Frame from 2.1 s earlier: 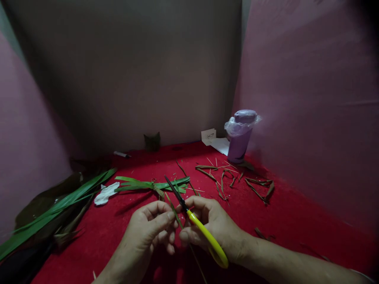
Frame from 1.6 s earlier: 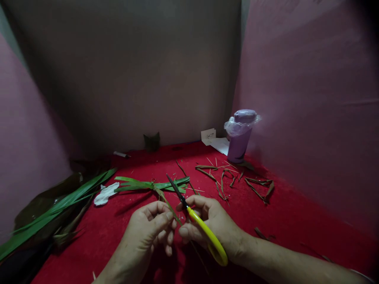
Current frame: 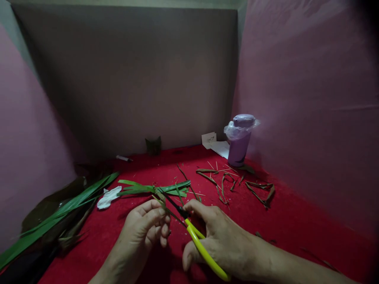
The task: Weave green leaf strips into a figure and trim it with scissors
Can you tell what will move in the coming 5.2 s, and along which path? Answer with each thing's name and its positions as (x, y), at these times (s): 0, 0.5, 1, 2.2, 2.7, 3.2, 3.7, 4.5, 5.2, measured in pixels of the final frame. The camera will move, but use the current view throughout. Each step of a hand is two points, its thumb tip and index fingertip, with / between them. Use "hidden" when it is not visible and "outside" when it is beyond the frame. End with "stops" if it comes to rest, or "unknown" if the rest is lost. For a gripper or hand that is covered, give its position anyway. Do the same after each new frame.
scissors with yellow and red handles: (191, 230) (193, 229) (192, 231) (191, 230) (191, 230) (194, 217) (197, 210) stops
thin leaf strip: (178, 219) (179, 219) (176, 216) (177, 216) (177, 217) (180, 217) (180, 221) (189, 229) (183, 226)
left hand: (169, 209)/(163, 209) (167, 209)/(163, 208) (172, 211)/(169, 211) (173, 211)/(170, 210) (173, 211)/(170, 210) (171, 208)/(167, 209) (176, 215)/(172, 218) (176, 218)/(176, 217) (178, 215)/(174, 217)
right hand: (181, 270)/(186, 226) (182, 267)/(192, 227) (178, 270)/(192, 234) (185, 240)/(190, 233) (188, 236)/(190, 237) (188, 229)/(192, 221) (183, 232)/(187, 206) (189, 231)/(176, 215) (186, 237)/(185, 213)

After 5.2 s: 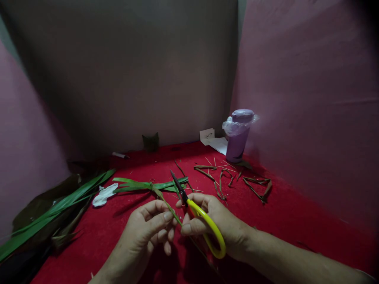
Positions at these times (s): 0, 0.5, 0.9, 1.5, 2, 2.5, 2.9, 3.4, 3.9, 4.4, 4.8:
scissors with yellow and red handles: (194, 209) (194, 209) (193, 209) (193, 213) (190, 219) (188, 224) stops
thin leaf strip: (180, 222) (180, 221) (180, 221) (180, 223) (175, 216) (168, 210) (167, 208) (165, 207) (163, 207) (163, 208) (162, 204)
left hand: (175, 212)/(171, 214) (175, 214)/(171, 214) (175, 215)/(170, 215) (176, 215)/(172, 219) (161, 206)/(159, 202) (158, 203)/(157, 198) (160, 203)/(158, 198) (160, 202)/(158, 198) (159, 202)/(159, 197) (160, 204)/(158, 200) (148, 195)/(149, 193)
right hand: (183, 234)/(182, 209) (179, 234)/(182, 205) (183, 233)/(182, 207) (181, 236)/(182, 208) (177, 259)/(179, 215) (178, 266)/(182, 219) (177, 256)/(181, 218) (179, 247)/(182, 222) (181, 244)/(181, 223) (186, 236)/(180, 221) (180, 244)/(181, 219)

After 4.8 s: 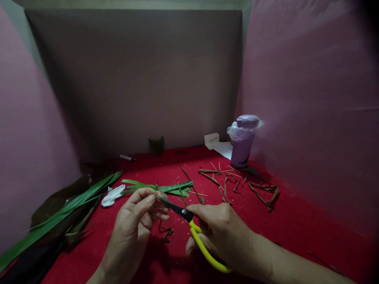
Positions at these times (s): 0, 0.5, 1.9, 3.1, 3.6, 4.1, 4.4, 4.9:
scissors with yellow and red handles: (194, 226) (193, 227) (193, 225) (193, 226) (193, 227) (194, 227) (193, 227) (198, 216)
thin leaf strip: (169, 206) (167, 207) (168, 205) (168, 206) (168, 208) (169, 208) (168, 207) (177, 215)
right hand: (185, 246)/(186, 221) (188, 241)/(186, 223) (182, 251)/(189, 220) (184, 253)/(189, 219) (186, 253)/(189, 219) (192, 239)/(190, 221) (187, 243)/(190, 221) (190, 226)/(193, 217)

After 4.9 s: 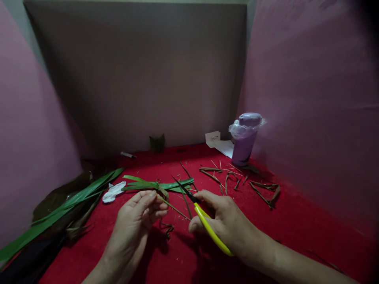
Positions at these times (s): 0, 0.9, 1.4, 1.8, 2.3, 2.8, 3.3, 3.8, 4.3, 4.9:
scissors with yellow and red handles: (200, 213) (197, 213) (195, 218) (192, 224) (193, 225) (193, 225) (193, 225) (193, 225) (195, 217) (193, 224)
thin leaf strip: (178, 211) (180, 217) (183, 231) (181, 231) (182, 229) (181, 229) (181, 233) stops
left hand: (159, 193)/(158, 196) (168, 197)/(169, 199) (169, 199)/(170, 201) (173, 203)/(172, 206) (176, 205)/(178, 207) (177, 207)/(179, 207) (176, 207)/(179, 207) (177, 208)/(181, 209) (175, 201)/(174, 209) (177, 205)/(178, 207)
right hand: (191, 222)/(194, 214) (185, 234)/(187, 212) (183, 239)/(185, 216) (179, 261)/(186, 221) (178, 264)/(185, 228) (181, 253)/(185, 226) (185, 242)/(189, 225) (186, 238)/(189, 229) (187, 228)/(192, 217) (181, 262)/(191, 229)

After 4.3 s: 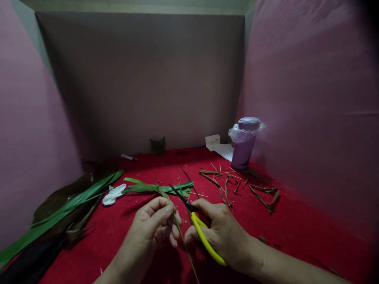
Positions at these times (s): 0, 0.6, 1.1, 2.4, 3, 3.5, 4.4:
scissors with yellow and red handles: (195, 220) (193, 227) (192, 228) (193, 229) (208, 192) (209, 184) (218, 184)
thin leaf strip: (183, 238) (183, 235) (184, 235) (185, 233) (186, 243) (183, 248) (187, 205)
left hand: (176, 204)/(174, 212) (177, 207)/(178, 209) (179, 210)/(180, 212) (179, 208)/(180, 216) (176, 207)/(174, 213) (170, 205)/(169, 202) (157, 192)/(155, 194)
right hand: (187, 231)/(192, 220) (181, 265)/(191, 231) (176, 269)/(189, 230) (180, 252)/(186, 238) (211, 194)/(208, 184) (212, 184)/(210, 185) (195, 210)/(192, 219)

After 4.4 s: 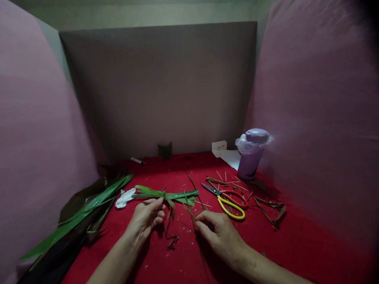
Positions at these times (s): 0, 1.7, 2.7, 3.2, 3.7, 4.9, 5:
thin leaf strip: (192, 216) hidden (197, 227) (171, 185) (172, 200) (171, 197) (170, 196)
woven green leaf figure: (165, 196) (163, 199) (158, 201) (167, 207) (172, 209) (171, 206) (171, 205)
left hand: (164, 200)/(162, 203) (159, 193)/(155, 198) (153, 192)/(150, 197) (164, 198)/(167, 203) (171, 204)/(175, 207) (175, 206)/(176, 206) (173, 206)/(174, 207)

